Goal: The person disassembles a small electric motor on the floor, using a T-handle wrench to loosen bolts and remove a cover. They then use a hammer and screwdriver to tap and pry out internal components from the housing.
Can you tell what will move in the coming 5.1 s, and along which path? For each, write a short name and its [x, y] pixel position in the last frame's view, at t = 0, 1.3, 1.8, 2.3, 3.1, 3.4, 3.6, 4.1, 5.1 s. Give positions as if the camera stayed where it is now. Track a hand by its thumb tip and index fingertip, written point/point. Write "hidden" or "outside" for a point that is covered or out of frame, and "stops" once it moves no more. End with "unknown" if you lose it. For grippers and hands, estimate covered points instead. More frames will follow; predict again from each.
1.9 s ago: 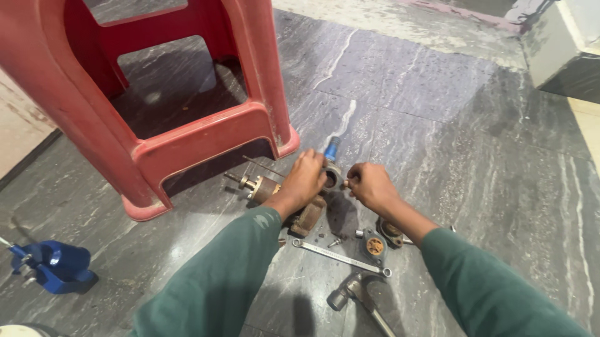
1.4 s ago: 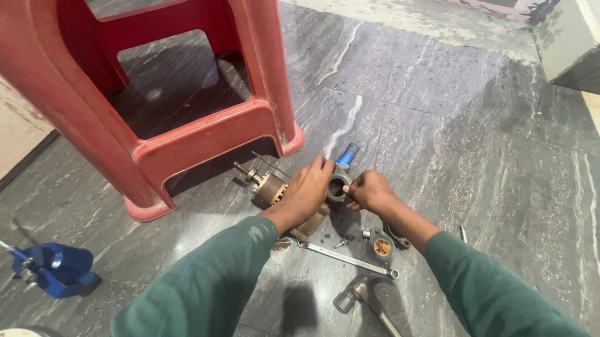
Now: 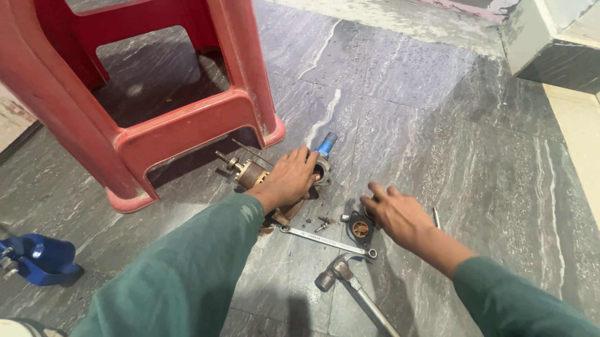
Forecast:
black rubber gasket with rusty valve disc: [360, 228] [343, 195] [333, 184] [341, 178] [338, 174] [339, 175] [341, 173] [339, 166] [342, 158]
left hand: [317, 178]/[315, 158] [330, 188]/[329, 182] [322, 180]/[332, 170] [332, 168]/[345, 166] [326, 167]/[334, 158] [330, 165]/[340, 165] [333, 163]/[341, 163] [331, 154]/[340, 160] [329, 146]/[342, 152]
right hand: [381, 216]/[365, 194] [355, 188]/[347, 187] [343, 187]/[335, 177] [352, 181]/[341, 178] [349, 179]/[339, 170] [350, 181]/[341, 172] [352, 180]/[342, 172] [350, 171]/[339, 164] [349, 166]/[340, 158]

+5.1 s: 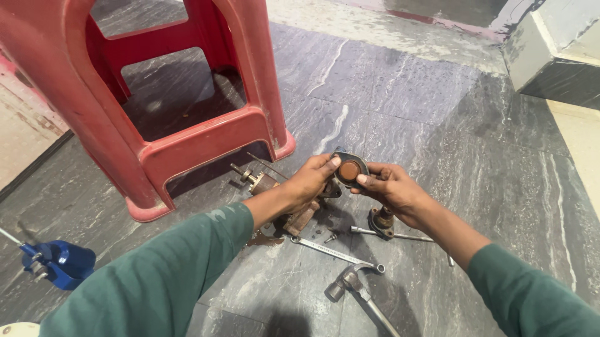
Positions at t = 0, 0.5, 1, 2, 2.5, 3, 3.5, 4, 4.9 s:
black rubber gasket with rusty valve disc: [350, 170] [347, 168] [346, 168] [348, 161] [353, 164] [357, 163] [359, 166] [333, 230] hidden
rusty flanged pipe fitting: [382, 222] [382, 222] [382, 222] [382, 222] [382, 222] [382, 222] [382, 222] [384, 218] [368, 220]
left hand: [337, 159]/[350, 165] [335, 156]/[346, 164] [335, 156]/[345, 163] [336, 150]/[344, 153] [341, 151]/[346, 153] [345, 151]/[341, 144] [348, 157]/[348, 163] [336, 222]/[330, 220] [369, 252]/[361, 195]
right hand: [357, 179]/[347, 171] [355, 177]/[345, 169] [356, 172]/[344, 170] [360, 163]/[346, 165] [364, 166]/[351, 167] [371, 161]/[357, 168] [371, 161]/[360, 166] [392, 202]/[401, 195] [390, 215]/[381, 211]

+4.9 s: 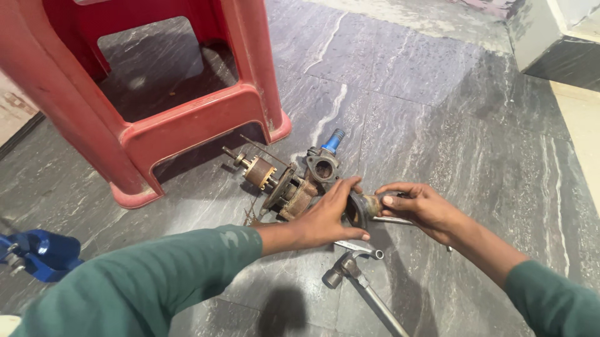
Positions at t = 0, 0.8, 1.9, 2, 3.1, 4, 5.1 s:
rusty flanged pipe fitting: [367, 207] [326, 224] [327, 232] [327, 226] [300, 222] stops
claw hammer with steel shaft: [359, 278] [355, 278] [411, 229] [387, 214] [340, 226] [339, 227] [338, 220]
left hand: [366, 237]/[359, 179] [325, 217]/[329, 224] [338, 244]/[319, 223] [339, 233]/[314, 221] [317, 229]/[295, 207] stops
right hand: [388, 199]/[379, 195] [365, 295]/[376, 249] [423, 262]/[427, 253] [396, 240]/[401, 231] [338, 246]/[343, 248] [337, 244]/[340, 244] [333, 242]/[334, 242]

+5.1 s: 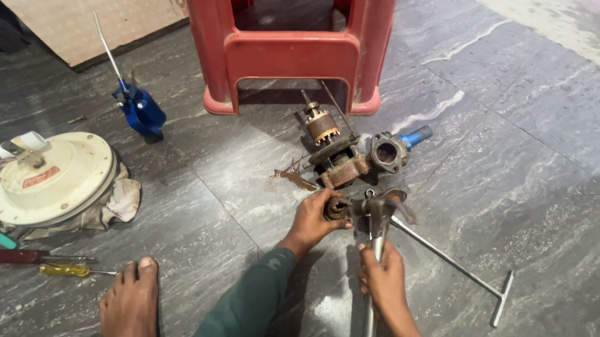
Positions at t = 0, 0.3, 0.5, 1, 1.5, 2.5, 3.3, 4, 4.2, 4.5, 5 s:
left hand: [352, 228]/[342, 197] [351, 226]/[342, 197] [350, 226]/[342, 197] [354, 226]/[343, 196] [352, 223]/[342, 194] [340, 201]/[334, 206] [348, 231]/[338, 203] [330, 214]/[339, 201] [328, 212]/[338, 203] [326, 210]/[335, 204] [334, 223]/[340, 201]

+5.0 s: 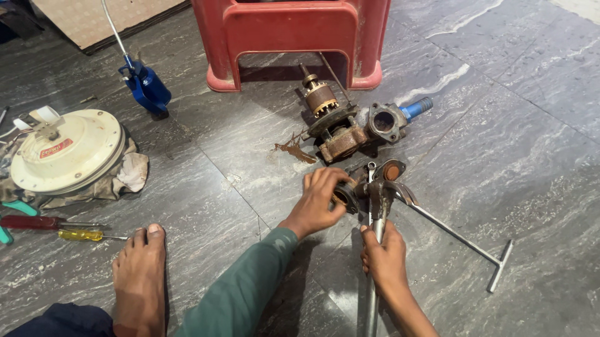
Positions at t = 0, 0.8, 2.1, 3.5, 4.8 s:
claw hammer with steel shaft: [379, 211] [383, 203] [373, 202] [385, 201] [403, 191]
left hand: [337, 202]/[344, 180] [331, 194]/[342, 182] [332, 191]/[339, 183] [350, 217]/[342, 184] [355, 213]/[349, 178]
right hand: [364, 227]/[366, 231] [367, 221]/[369, 226] [365, 226]/[369, 218] [380, 216]/[382, 225] [388, 211]/[392, 224]

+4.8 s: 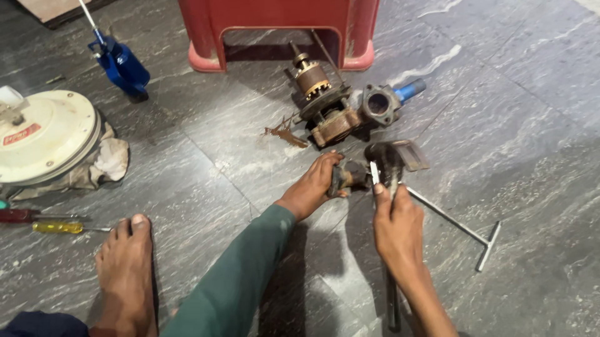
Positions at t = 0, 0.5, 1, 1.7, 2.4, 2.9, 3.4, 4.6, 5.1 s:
claw hammer with steel shaft: [393, 174] [380, 178] [368, 179] [422, 162] [379, 176] [404, 163] [424, 159] [410, 167] [409, 165]
left hand: [345, 197]/[339, 162] [340, 191]/[337, 157] [339, 190]/[339, 155] [330, 191]/[336, 159] [332, 192]/[334, 156] [335, 191]/[335, 157] [333, 190]/[335, 157] [341, 190]/[336, 157] [333, 192]/[334, 157]
right hand: [378, 195]/[381, 207] [373, 187]/[372, 198] [361, 185]/[364, 200] [399, 185]/[394, 204] [372, 187]/[377, 200] [391, 187]/[390, 204] [405, 184]/[402, 200] [396, 190]/[399, 196] [391, 193]/[392, 196]

